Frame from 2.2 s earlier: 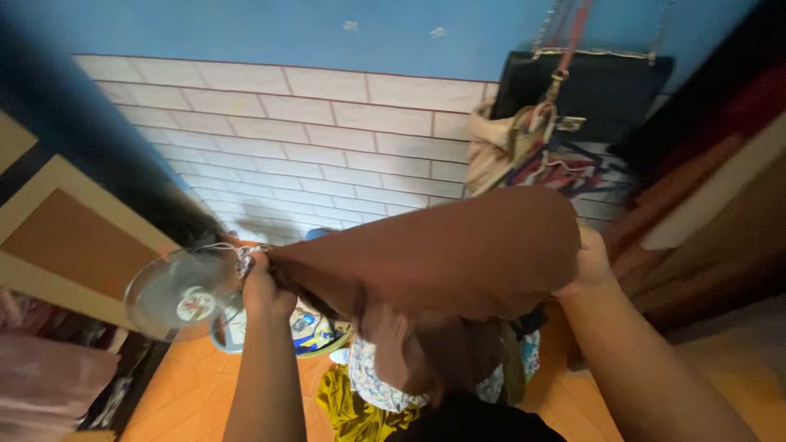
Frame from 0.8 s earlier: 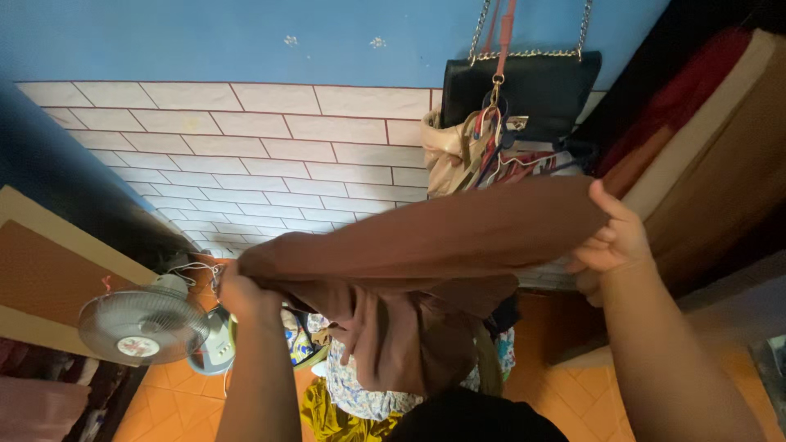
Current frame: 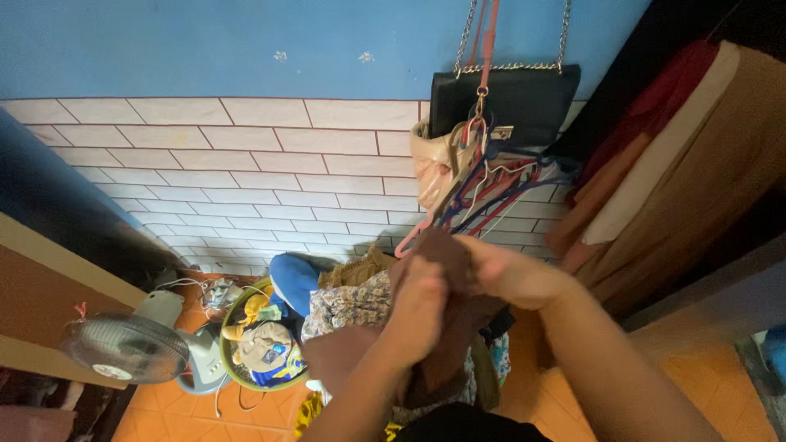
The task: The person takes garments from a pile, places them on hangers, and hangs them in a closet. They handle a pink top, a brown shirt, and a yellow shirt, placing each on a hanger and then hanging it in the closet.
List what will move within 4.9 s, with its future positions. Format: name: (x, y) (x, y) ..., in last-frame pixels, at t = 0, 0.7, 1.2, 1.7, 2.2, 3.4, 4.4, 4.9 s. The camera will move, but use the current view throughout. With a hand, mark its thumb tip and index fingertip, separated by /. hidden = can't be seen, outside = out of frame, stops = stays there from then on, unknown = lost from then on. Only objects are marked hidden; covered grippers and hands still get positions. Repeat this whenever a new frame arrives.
brown button-up shirt: (442, 325) (451, 315) (442, 314) (407, 300) (434, 315) (427, 340) (425, 343) (405, 317)
dark blue plastic hanger: (497, 187) (497, 187) (497, 187) (487, 161) (641, 172) (442, 271) (503, 171) (398, 174)
left hand: (430, 268)/(437, 259) (415, 304)/(403, 275) (371, 303)/(371, 290) (304, 285)/(292, 265) (359, 294)/(344, 277) (365, 257)/(360, 245) (387, 285)/(389, 267) (362, 234)/(362, 225)
right hand: (473, 253)/(438, 238) (476, 250)/(455, 239) (504, 194)/(503, 189) (477, 163)/(492, 156) (669, 157)/(642, 163) (448, 246)/(457, 254) (503, 131)/(509, 129) (423, 140)/(425, 140)

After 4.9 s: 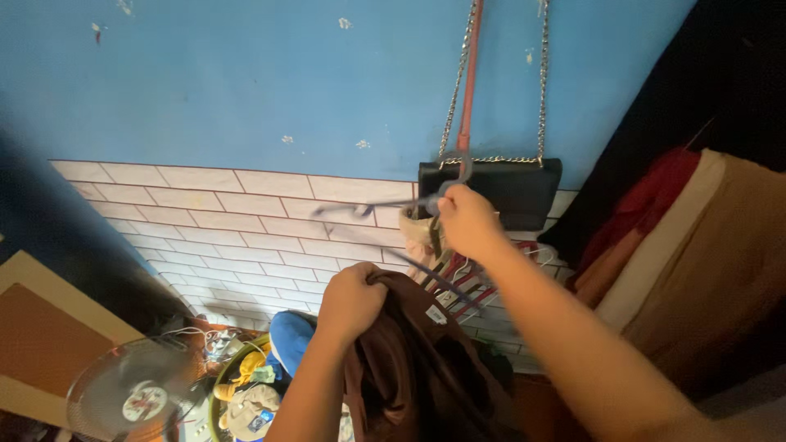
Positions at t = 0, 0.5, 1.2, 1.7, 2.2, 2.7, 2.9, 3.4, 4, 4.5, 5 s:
brown button-up shirt: (418, 368) (414, 370) (421, 365) (423, 376) (422, 397) (419, 410) (420, 407) (419, 405) (417, 412) (414, 404) (415, 399)
dark blue plastic hanger: (418, 233) (387, 183) (410, 184) (414, 202) (404, 226) stops
white wire hanger: (473, 273) (473, 273) (473, 273) (473, 273) (473, 273) (473, 304) (489, 317) (551, 308) (545, 278) (551, 253) (557, 211)
left hand: (381, 284)/(381, 275) (374, 300)/(375, 289) (385, 308)/(388, 294) (377, 314)/(377, 303) (386, 318)/(386, 303) (383, 316)/(384, 302) (380, 317)/(384, 302) (378, 312)/(378, 300) (383, 320)/(384, 307) (379, 320)/(384, 305) (375, 321)/(379, 307)
right hand: (442, 199)/(443, 199) (423, 176)/(422, 171) (435, 190)/(450, 177) (442, 188)/(444, 178) (413, 234)/(418, 226) (484, 258)/(484, 248) (496, 262)/(501, 253) (536, 235)/(534, 219) (528, 212)/(538, 218) (544, 186)/(550, 190) (534, 152)/(540, 155)

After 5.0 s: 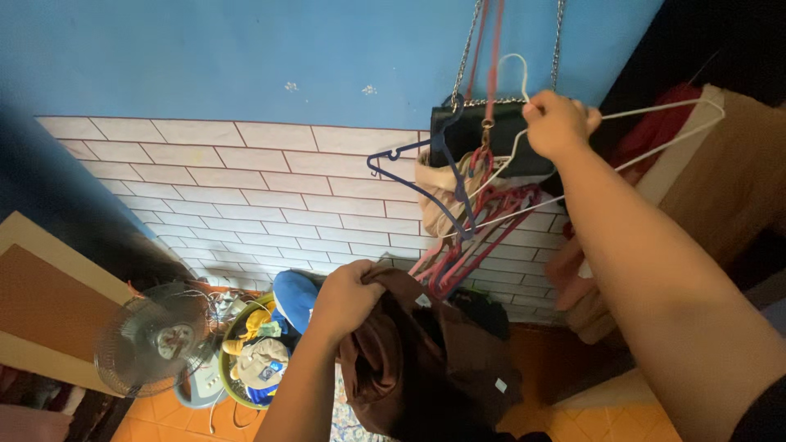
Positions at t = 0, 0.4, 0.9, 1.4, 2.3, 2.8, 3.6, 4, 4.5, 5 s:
brown button-up shirt: (424, 356) (428, 350) (427, 343) (400, 327) (370, 352) (384, 345) (397, 315) (410, 328) (360, 305) (366, 313)
white wire hanger: (565, 160) (616, 213) (511, 279) (454, 289) (441, 315) (407, 300) (427, 255) (441, 279) (363, 275) (333, 278)
left hand: (380, 285)/(382, 272) (368, 277)/(362, 267) (362, 268)/(356, 264) (337, 270)/(329, 249) (304, 262)/(294, 266) (394, 276)/(389, 273) (378, 272)/(374, 258) (399, 286)/(400, 270) (284, 268)/(284, 261) (272, 282)/(274, 280)
right hand: (530, 109)/(535, 111) (607, 163)/(612, 172) (475, 241)/(479, 242) (470, 224)/(467, 231) (454, 257)/(454, 263) (418, 265)/(418, 275) (442, 316)/(443, 320) (431, 329)/(422, 314) (440, 288)/(444, 253) (459, 285)/(463, 254)

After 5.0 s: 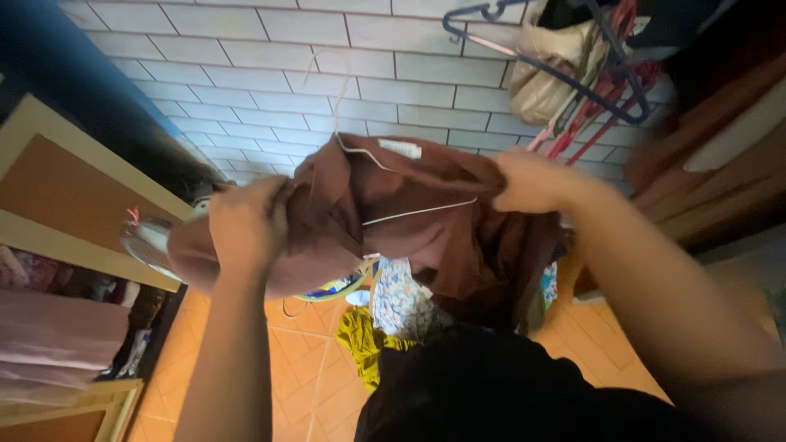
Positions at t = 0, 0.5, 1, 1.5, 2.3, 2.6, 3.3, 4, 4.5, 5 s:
brown button-up shirt: (387, 227) (382, 243) (407, 262) (553, 269) (581, 207) (605, 182) (594, 189) (606, 194) (586, 206) (572, 206)
white wire hanger: (362, 184) (390, 176) (433, 195) (598, 192) (590, 151) (590, 128) stops
left hand: (285, 188)/(287, 185) (309, 189)/(311, 184) (311, 197)/(309, 184) (470, 157)/(458, 155) (533, 150)/(500, 133) (593, 167)/(551, 147) (635, 165)/(624, 162) (612, 170)/(609, 168) (603, 172)/(594, 168) (588, 179)/(588, 184)
right hand: (486, 202)/(493, 170) (446, 168)/(469, 167) (489, 195)/(493, 174) (668, 167)/(666, 163) (641, 136)/(637, 126) (643, 131)/(664, 107) (631, 153)/(633, 156) (631, 171)/(623, 174) (609, 179)/(609, 186) (608, 180)/(604, 188)

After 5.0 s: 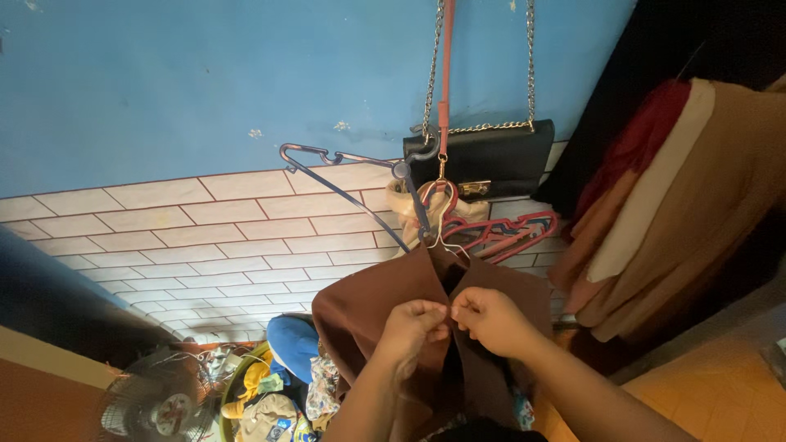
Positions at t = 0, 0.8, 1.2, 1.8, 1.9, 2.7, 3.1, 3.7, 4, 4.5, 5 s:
brown button-up shirt: (430, 338) (426, 341) (433, 337) (445, 337) (445, 340) (449, 341) (440, 339) (497, 320) (452, 353) (393, 341) (339, 338)
white wire hanger: (440, 258) (440, 258) (440, 258) (444, 266) (444, 264) (440, 264) (433, 255) (527, 217) (466, 257) (298, 201) (215, 226)
left hand: (442, 309)/(445, 312) (441, 313)/(444, 317) (452, 296)/(446, 298) (402, 276)/(394, 275) (396, 275)/(389, 277) (383, 292)/(370, 285) (387, 276)/(378, 280) (464, 226)/(449, 226) (389, 242)/(374, 234) (347, 303)/(304, 287) (300, 306)/(258, 289)
right hand: (453, 311)/(455, 316) (445, 319)/(453, 313) (459, 296)/(461, 303) (478, 257)/(479, 261) (479, 256)/(481, 263) (483, 258)/(486, 255) (476, 259)/(481, 254) (567, 230)/(576, 230) (510, 320)/(503, 316) (345, 256)/(328, 246) (261, 270)/(275, 250)

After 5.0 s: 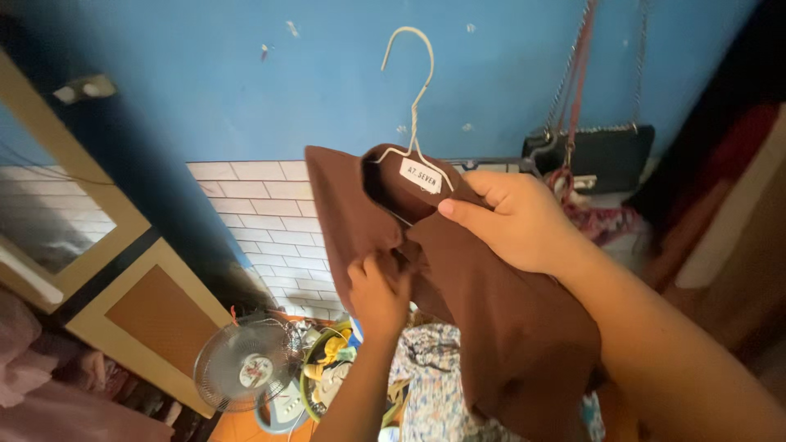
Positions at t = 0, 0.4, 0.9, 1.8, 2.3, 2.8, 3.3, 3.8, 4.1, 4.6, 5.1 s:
brown button-up shirt: (454, 289) (447, 310) (463, 299) (366, 316) (189, 351) (37, 403) outside outside outside outside outside
white wire hanger: (413, 178) (431, 188) (429, 185) (287, 217) (139, 247) outside outside outside outside outside outside
left hand: (405, 273)/(374, 254) (418, 313)/(407, 307) (434, 272)/(423, 270) (252, 212)/(252, 212) (95, 274)/(90, 273) outside outside outside outside outside outside
right hand: (449, 207)/(448, 201) (455, 206)/(465, 195) (463, 210)/(463, 196) (319, 243)/(317, 229) (187, 241)/(200, 222) (17, 305)/(56, 284) outside outside outside outside outside

